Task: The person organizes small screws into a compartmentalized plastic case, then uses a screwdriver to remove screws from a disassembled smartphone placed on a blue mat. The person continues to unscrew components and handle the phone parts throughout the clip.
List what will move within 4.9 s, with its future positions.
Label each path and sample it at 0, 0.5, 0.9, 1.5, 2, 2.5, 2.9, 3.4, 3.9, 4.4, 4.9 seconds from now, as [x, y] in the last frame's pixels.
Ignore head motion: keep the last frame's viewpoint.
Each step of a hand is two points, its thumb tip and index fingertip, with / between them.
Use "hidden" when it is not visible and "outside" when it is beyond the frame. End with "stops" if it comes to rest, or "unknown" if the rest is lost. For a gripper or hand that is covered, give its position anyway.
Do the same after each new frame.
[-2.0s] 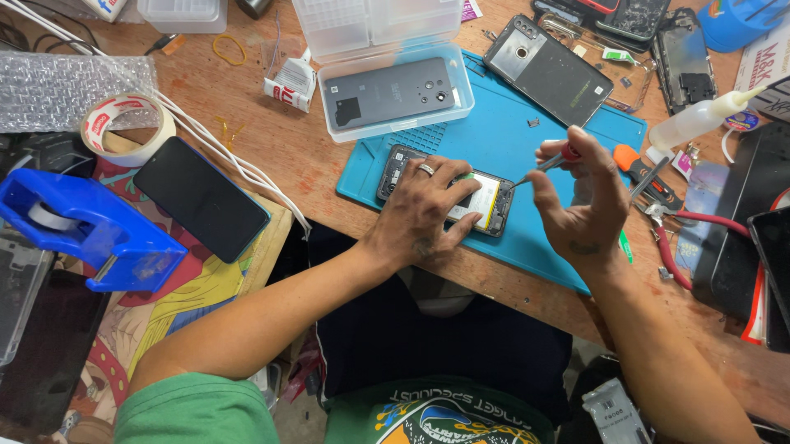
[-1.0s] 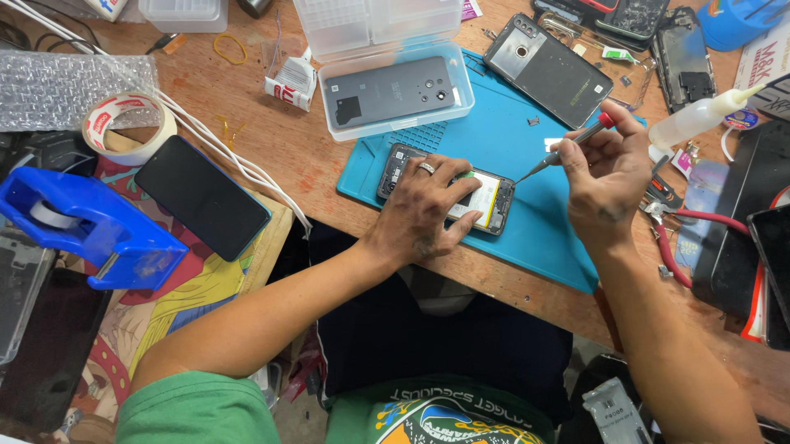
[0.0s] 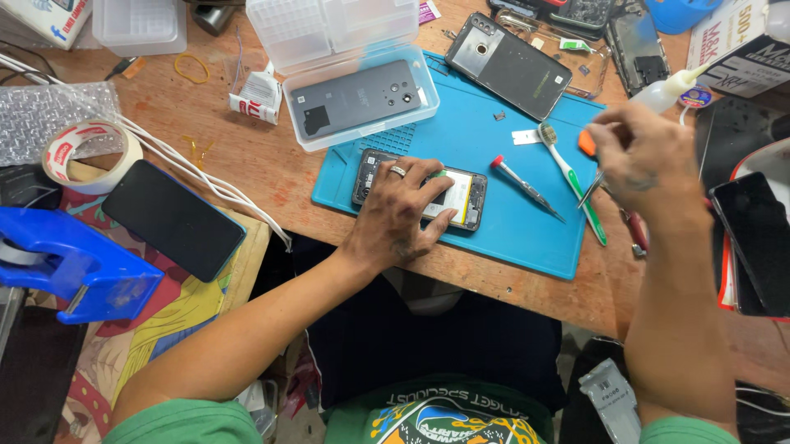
metal tweezers: [595, 183] [609, 167] [558, 147] [548, 157] [543, 160] [548, 163] [550, 158] [494, 198] [512, 179] stops
right hand: [585, 135]/[595, 123] [599, 168]/[619, 140] [542, 157]/[541, 155] [532, 174]/[526, 165] [529, 172]/[524, 167] [521, 173]/[517, 172] [526, 174]/[520, 163] [542, 188]/[524, 164] [522, 188]/[505, 173] [534, 184]/[501, 179] [531, 190]/[490, 180]

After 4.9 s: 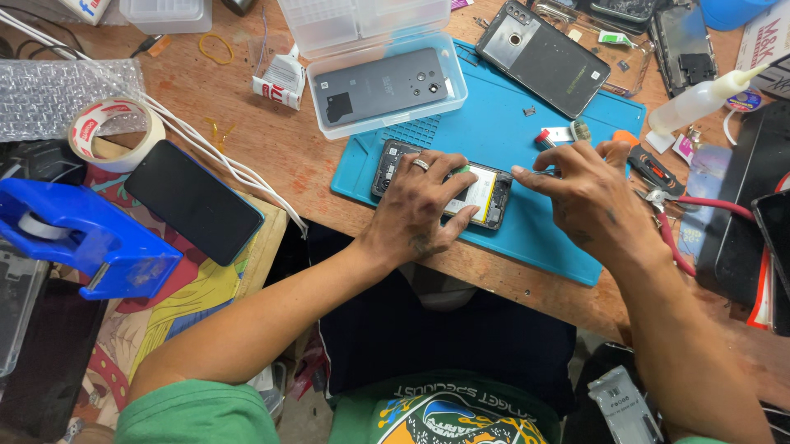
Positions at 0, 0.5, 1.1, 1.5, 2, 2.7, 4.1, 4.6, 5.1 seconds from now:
metal tweezers: [535, 176] [531, 177] [528, 179] [527, 181] [528, 180] [529, 185] [529, 185] [537, 190] [532, 193]
left hand: [473, 210]/[472, 179] [472, 212]/[470, 179] [472, 213]/[470, 180] [472, 213]/[470, 180] [472, 211]/[471, 180] [472, 212]/[471, 179] [473, 210]/[471, 179] [476, 205]/[473, 174] [467, 185]/[468, 185]
right hand: [556, 191]/[514, 179] [560, 190]/[522, 180] [552, 187]/[521, 179] [549, 188]/[525, 176] [556, 192]/[522, 178] [536, 203]/[521, 186] [535, 194]/[519, 183] [529, 198]/[515, 185] [518, 210]/[500, 191]

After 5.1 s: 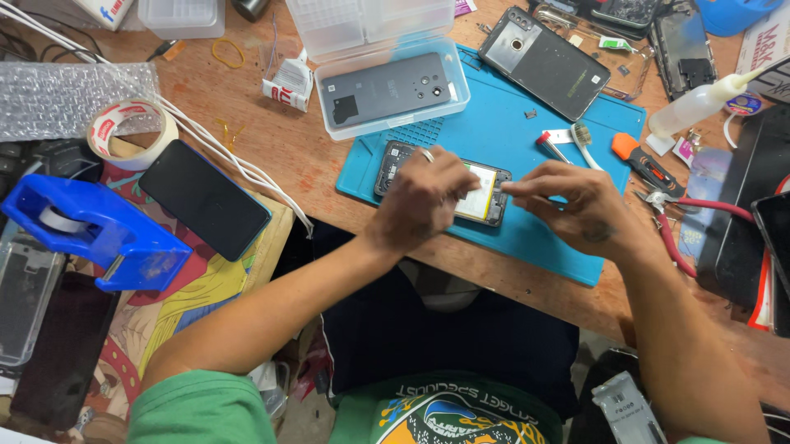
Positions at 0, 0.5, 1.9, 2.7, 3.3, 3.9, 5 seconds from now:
red-capped precision screwdriver: [557, 152] [557, 152] [533, 170] [510, 179] [522, 176] [518, 185] [516, 180]
left hand: [468, 183]/[470, 183] [435, 72]/[459, 48] [487, 231]/[476, 164] [487, 230]/[473, 165] [487, 232]/[475, 165] [487, 234]/[480, 170] [485, 236]/[479, 171]
right hand: [519, 208]/[502, 189] [537, 197]/[526, 182] [509, 185]/[554, 133] [493, 197]/[517, 156] [507, 183]/[523, 153] [500, 194]/[518, 160] [515, 181]/[525, 150]

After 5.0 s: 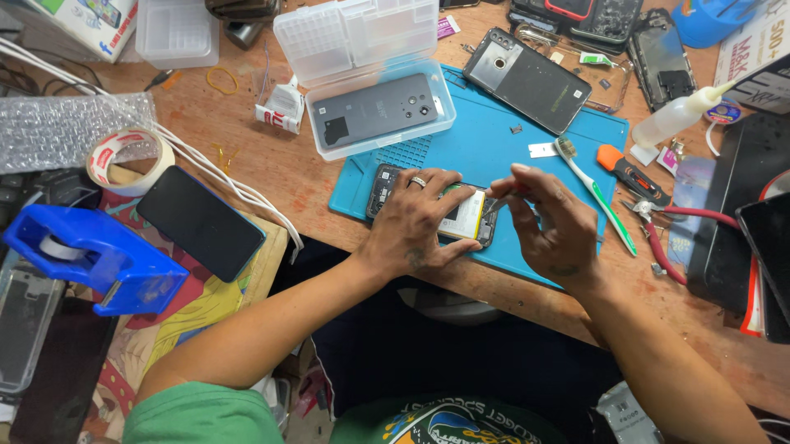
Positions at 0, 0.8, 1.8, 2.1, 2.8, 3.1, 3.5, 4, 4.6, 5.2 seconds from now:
red-capped precision screwdriver: [506, 197] [529, 185] [539, 180] [543, 176] [518, 189] [516, 191] [517, 187] [516, 188] [520, 187] [507, 189]
left hand: [479, 251]/[471, 188] [477, 234]/[471, 190] [429, 97]/[445, 77] [391, 132]/[393, 103] [355, 383]/[321, 362] [349, 380]/[322, 352] [348, 379]/[330, 360] [350, 372]/[321, 349] [385, 344]/[382, 310] [490, 250]/[477, 185]
right hand: [506, 198]/[514, 168] [522, 192]/[552, 149] [534, 186]/[569, 150] [532, 180]/[566, 143] [507, 189]/[532, 151] [503, 191]/[526, 156] [499, 191]/[521, 156] [498, 195]/[520, 160] [483, 199]/[526, 161] [491, 197]/[514, 161]

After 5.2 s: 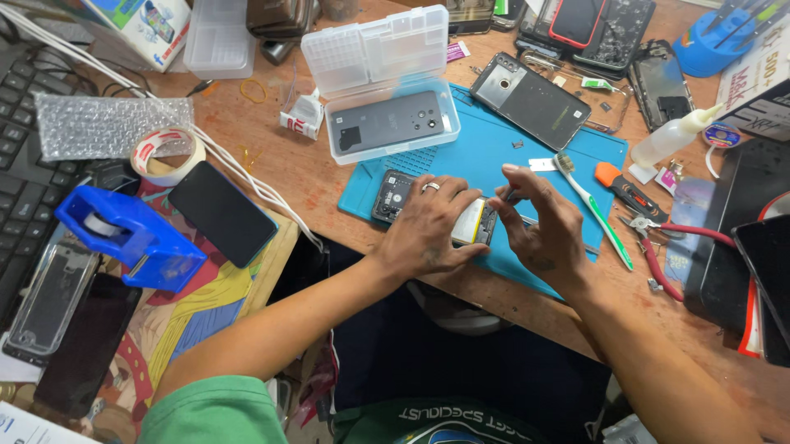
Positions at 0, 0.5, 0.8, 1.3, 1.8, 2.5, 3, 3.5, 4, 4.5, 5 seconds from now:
left hand: [490, 254]/[479, 193] [487, 260]/[479, 194] [486, 260]/[476, 192] [488, 257]/[476, 191] [488, 257]/[478, 192] [487, 258]/[477, 192] [487, 259]/[476, 193] [489, 253]/[474, 194] [482, 236]/[476, 193] stops
right hand: [491, 203]/[510, 169] [508, 197]/[519, 162] [505, 197]/[516, 168] [503, 199]/[515, 168] [493, 205]/[510, 172] [502, 200]/[520, 166] [508, 195]/[523, 161] [512, 194]/[531, 160] [511, 196]/[530, 163] [511, 196]/[532, 163] [506, 196]/[523, 161]

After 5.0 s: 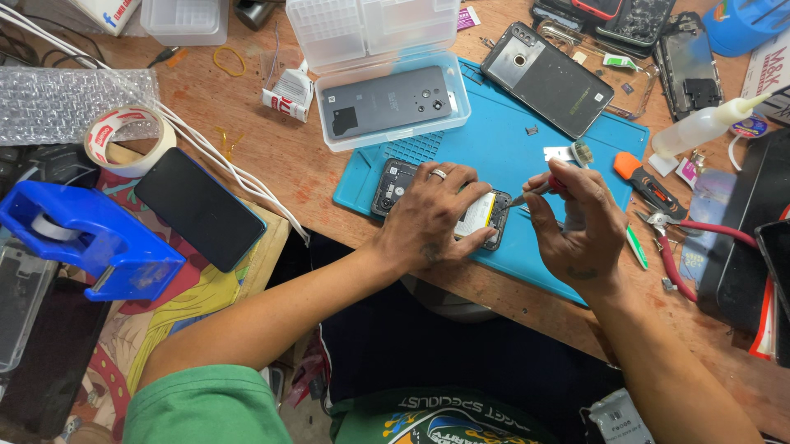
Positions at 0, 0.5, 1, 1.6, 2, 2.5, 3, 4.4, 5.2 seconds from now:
red-capped precision screwdriver: [536, 191] [542, 193] [534, 193] [546, 189] [549, 170] [562, 175] [558, 172] [543, 184] [527, 195]
opened smartphone with exposed battery: [442, 202] [442, 203] [440, 202] [441, 204] [459, 208] [478, 211] [472, 212] [436, 214] [436, 205]
left hand: [494, 236]/[486, 188] [493, 235]/[487, 188] [494, 235]/[485, 190] [491, 233]/[490, 192] [501, 209]/[499, 201] [508, 219]/[504, 211] [507, 214]/[498, 210] [434, 91]/[426, 89] [487, 260]/[488, 187]
right hand: [525, 195]/[550, 159] [541, 196]/[566, 164] [530, 194]/[553, 163] [541, 192]/[568, 163] [535, 183]/[559, 151] [543, 182]/[573, 152] [539, 181]/[567, 149] [537, 180]/[566, 149] [514, 193]/[538, 166]

